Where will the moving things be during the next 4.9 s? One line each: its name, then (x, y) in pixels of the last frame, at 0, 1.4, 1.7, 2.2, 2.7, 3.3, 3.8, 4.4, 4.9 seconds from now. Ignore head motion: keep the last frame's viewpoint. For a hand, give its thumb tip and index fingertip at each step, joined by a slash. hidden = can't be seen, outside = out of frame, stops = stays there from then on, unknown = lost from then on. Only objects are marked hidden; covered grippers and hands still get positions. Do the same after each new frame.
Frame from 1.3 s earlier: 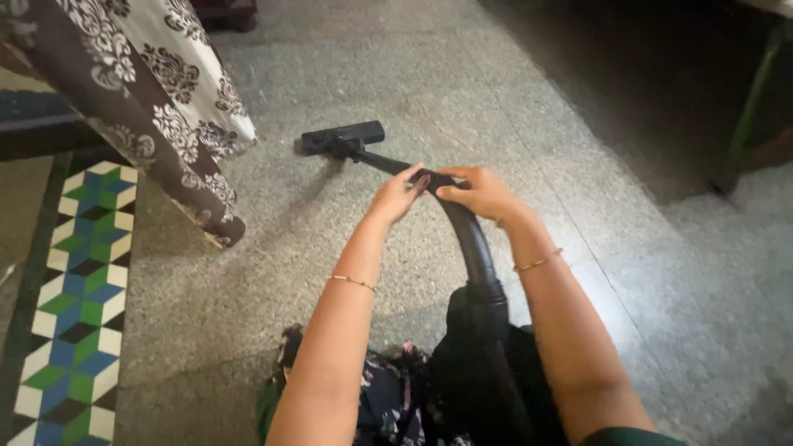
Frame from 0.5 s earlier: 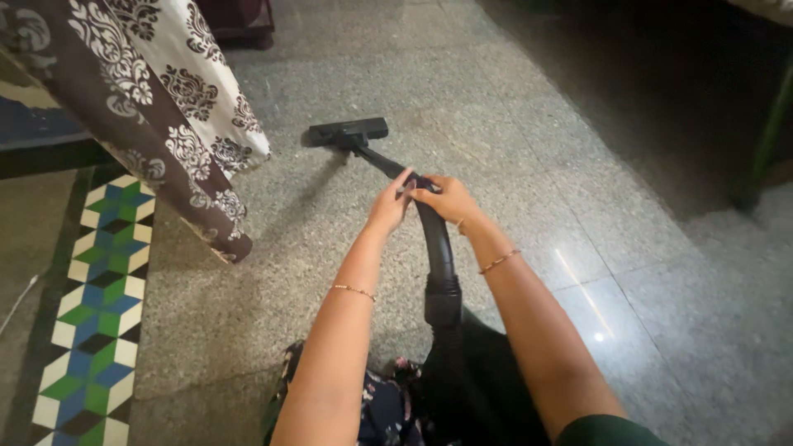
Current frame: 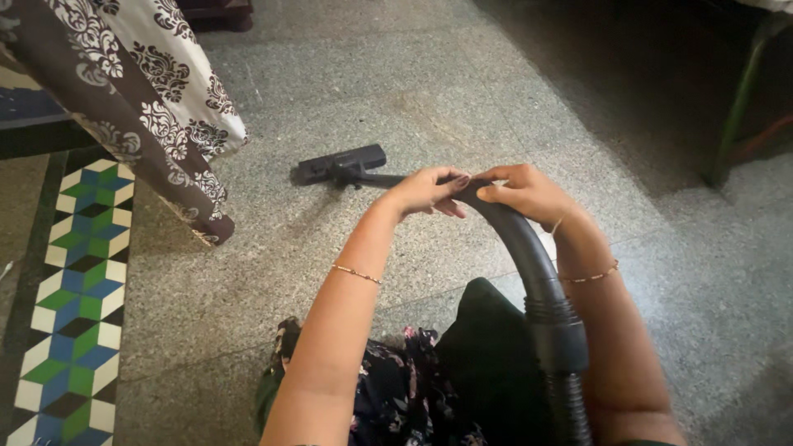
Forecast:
black vacuum wand with floor head and hose: (473, 191) (465, 193) (463, 209) (405, 164) (419, 163) (462, 180) (402, 157) (502, 159) (523, 164)
left hand: (468, 179)/(469, 181) (442, 174)/(443, 176) (446, 193)/(446, 195) (393, 174)/(381, 160) (409, 173)/(393, 149) (445, 174)/(441, 162) (400, 169)/(383, 156) (502, 187)/(484, 154) (516, 190)/(503, 163)
right hand: (486, 196)/(476, 185) (475, 220)/(478, 190) (475, 227)/(473, 202) (406, 172)/(413, 157) (424, 166)/(430, 162) (480, 184)/(479, 180) (400, 153)/(407, 151) (514, 154)/(513, 160) (531, 169)/(525, 167)

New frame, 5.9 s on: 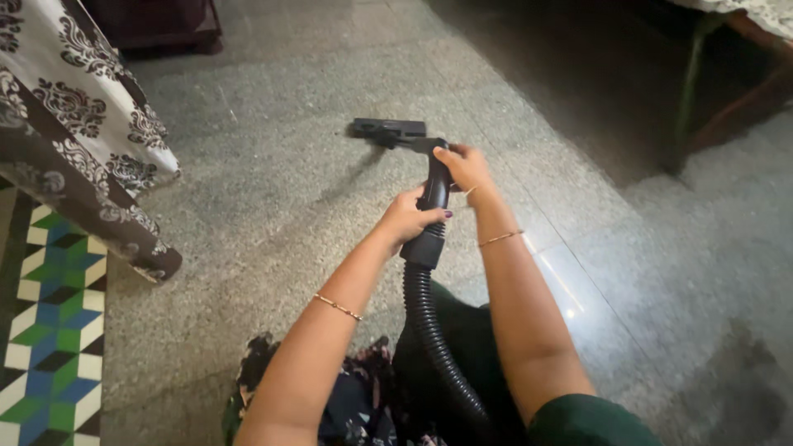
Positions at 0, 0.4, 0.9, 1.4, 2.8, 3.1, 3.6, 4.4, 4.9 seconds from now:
black vacuum wand with floor head and hose: (439, 152) (492, 191) (511, 161) (543, 139) (592, 181) (651, 183) (572, 179) (566, 185) (648, 194)
left hand: (447, 217)/(448, 194) (480, 262)/(481, 243) (508, 220)/(499, 193) (497, 212)/(491, 188) (540, 270)/(532, 221) (530, 255)/(523, 224) (534, 237)/(506, 196) (521, 254)/(516, 215) (530, 262)/(526, 226)
right hand: (437, 150)/(443, 150) (480, 184)/(494, 198) (497, 175)/(521, 151) (538, 147)/(562, 145) (576, 189)/(596, 171) (631, 200)/(655, 187) (552, 182)/(580, 160) (539, 190)/(551, 176) (628, 204)/(664, 192)

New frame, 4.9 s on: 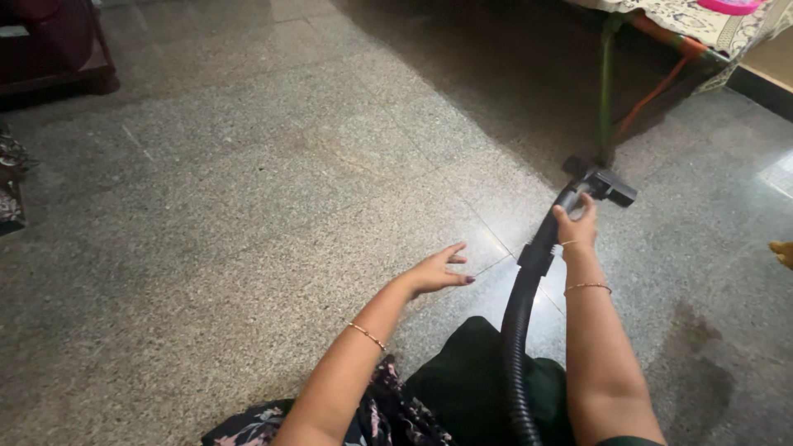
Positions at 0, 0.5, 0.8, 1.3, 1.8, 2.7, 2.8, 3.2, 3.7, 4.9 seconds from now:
black vacuum wand with floor head and hose: (571, 196) (558, 193) (518, 185) (535, 195) (567, 185) (486, 200) (483, 205) (531, 194) (570, 200) (544, 207)
left hand: (470, 283)/(463, 244) (473, 253)/(464, 231) (492, 255)/(489, 239) (504, 281)/(493, 239) (477, 282)/(472, 252) (446, 277)/(440, 247) (438, 285)/(436, 258) (492, 281)/(478, 229) (471, 264)/(457, 231) (506, 284)/(491, 234)
right hand: (555, 208)/(585, 192) (558, 189)/(553, 196) (512, 173)/(505, 186) (513, 207)/(538, 194) (549, 199)/(576, 190) (454, 202)/(463, 181) (451, 212)/(461, 191) (508, 207)/(525, 185) (555, 210)/(580, 197) (526, 212)/(532, 197)

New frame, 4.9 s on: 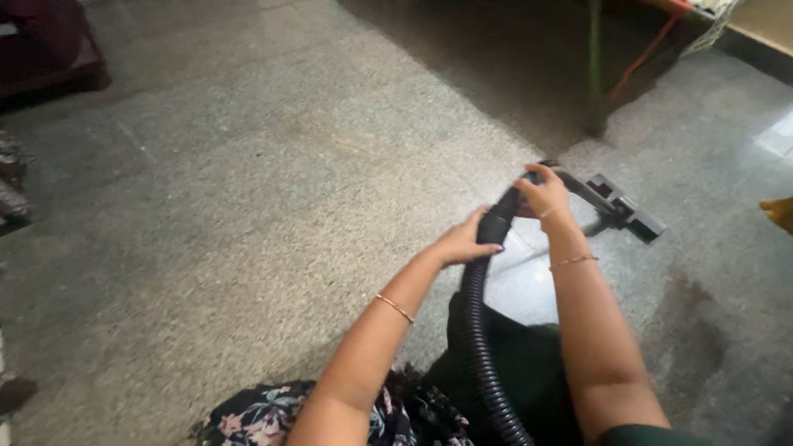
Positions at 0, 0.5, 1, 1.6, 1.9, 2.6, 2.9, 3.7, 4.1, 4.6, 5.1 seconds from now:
black vacuum wand with floor head and hose: (534, 176) (627, 193) (505, 159) (565, 183) (652, 206) (516, 168) (518, 175) (669, 209) (515, 163) (574, 189) (684, 251)
left hand: (499, 252)/(483, 205) (481, 246)/(469, 214) (468, 225)/(444, 186) (522, 257)/(506, 210) (517, 266)/(507, 230) (469, 239)/(459, 203) (458, 250)/(460, 221) (491, 245)/(482, 215) (482, 214)/(472, 190) (523, 271)/(522, 221) (519, 272)/(516, 234)
right hand: (517, 182)/(523, 167) (616, 198)/(644, 193) (485, 168)/(491, 148) (538, 193)/(544, 181) (624, 212)/(645, 194) (486, 181)/(486, 166) (487, 176)/(491, 172) (658, 201)/(678, 189) (506, 165)/(517, 144) (558, 186)/(562, 184) (683, 239)/(697, 230)

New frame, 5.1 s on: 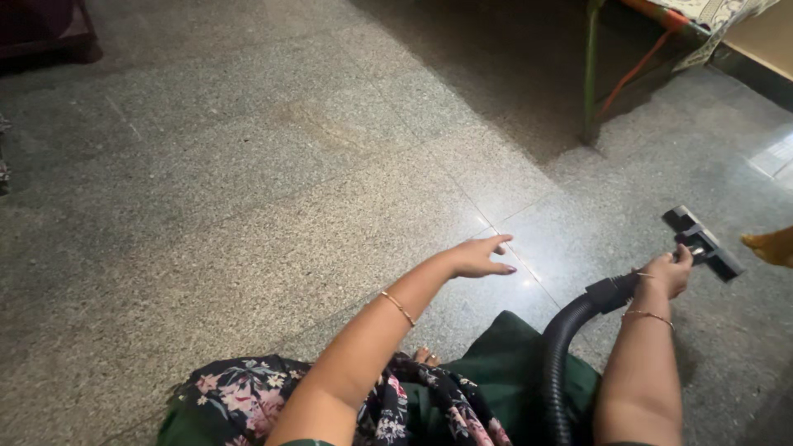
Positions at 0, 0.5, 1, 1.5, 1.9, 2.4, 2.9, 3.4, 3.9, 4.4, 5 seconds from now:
black vacuum wand with floor head and hose: (670, 260) (601, 199) (710, 250) (732, 275) (763, 290) (770, 298) (736, 274) (667, 240) (667, 236) (635, 204) (494, 173)
left hand: (511, 273)/(509, 236) (542, 268)/(526, 223) (613, 293)/(620, 254) (637, 317)/(643, 277) (674, 325)/(685, 289) (680, 329)/(682, 296) (648, 317)/(648, 288) (598, 302)/(602, 263) (604, 306)/(592, 254) (568, 277)/(548, 232) (458, 241)/(451, 231)
right hand: (670, 249)/(685, 241) (588, 199)/(612, 188) (694, 252)/(726, 254) (700, 288)/(731, 294) (716, 303)/(737, 310) (717, 299)/(766, 309) (690, 265)/(738, 275) (634, 241)/(659, 234) (642, 235)/(640, 240) (608, 195)/(609, 200) (463, 167)/(469, 177)

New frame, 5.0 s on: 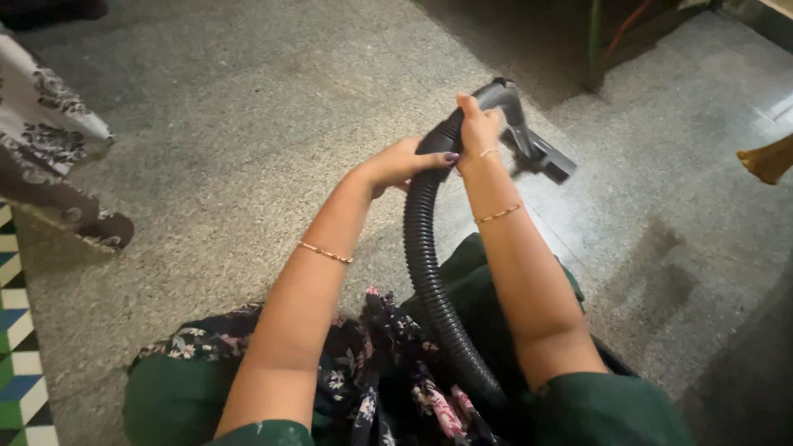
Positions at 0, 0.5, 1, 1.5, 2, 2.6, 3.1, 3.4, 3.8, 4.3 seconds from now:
black vacuum wand with floor head and hose: (492, 95) (342, 61) (367, 48) (354, 62) (361, 69) (355, 75) (351, 79) (357, 85) (360, 91) (328, 90)
left hand: (453, 157)/(448, 155) (324, 155)/(319, 151) (403, 143)/(378, 145) (367, 142)/(357, 131) (375, 148)/(365, 112) (364, 127)/(351, 84) (362, 134)/(334, 83) (366, 136)/(335, 70) (372, 139)/(341, 102) (339, 127)/(315, 68)
right hand: (462, 94)/(468, 105) (311, 70)/(322, 79) (376, 74)/(376, 84) (357, 98)/(365, 93) (357, 94)/(370, 81) (354, 99)/(365, 89) (349, 94)/(362, 96) (352, 103)/(368, 95) (364, 107)/(372, 93) (329, 100)/(335, 87)

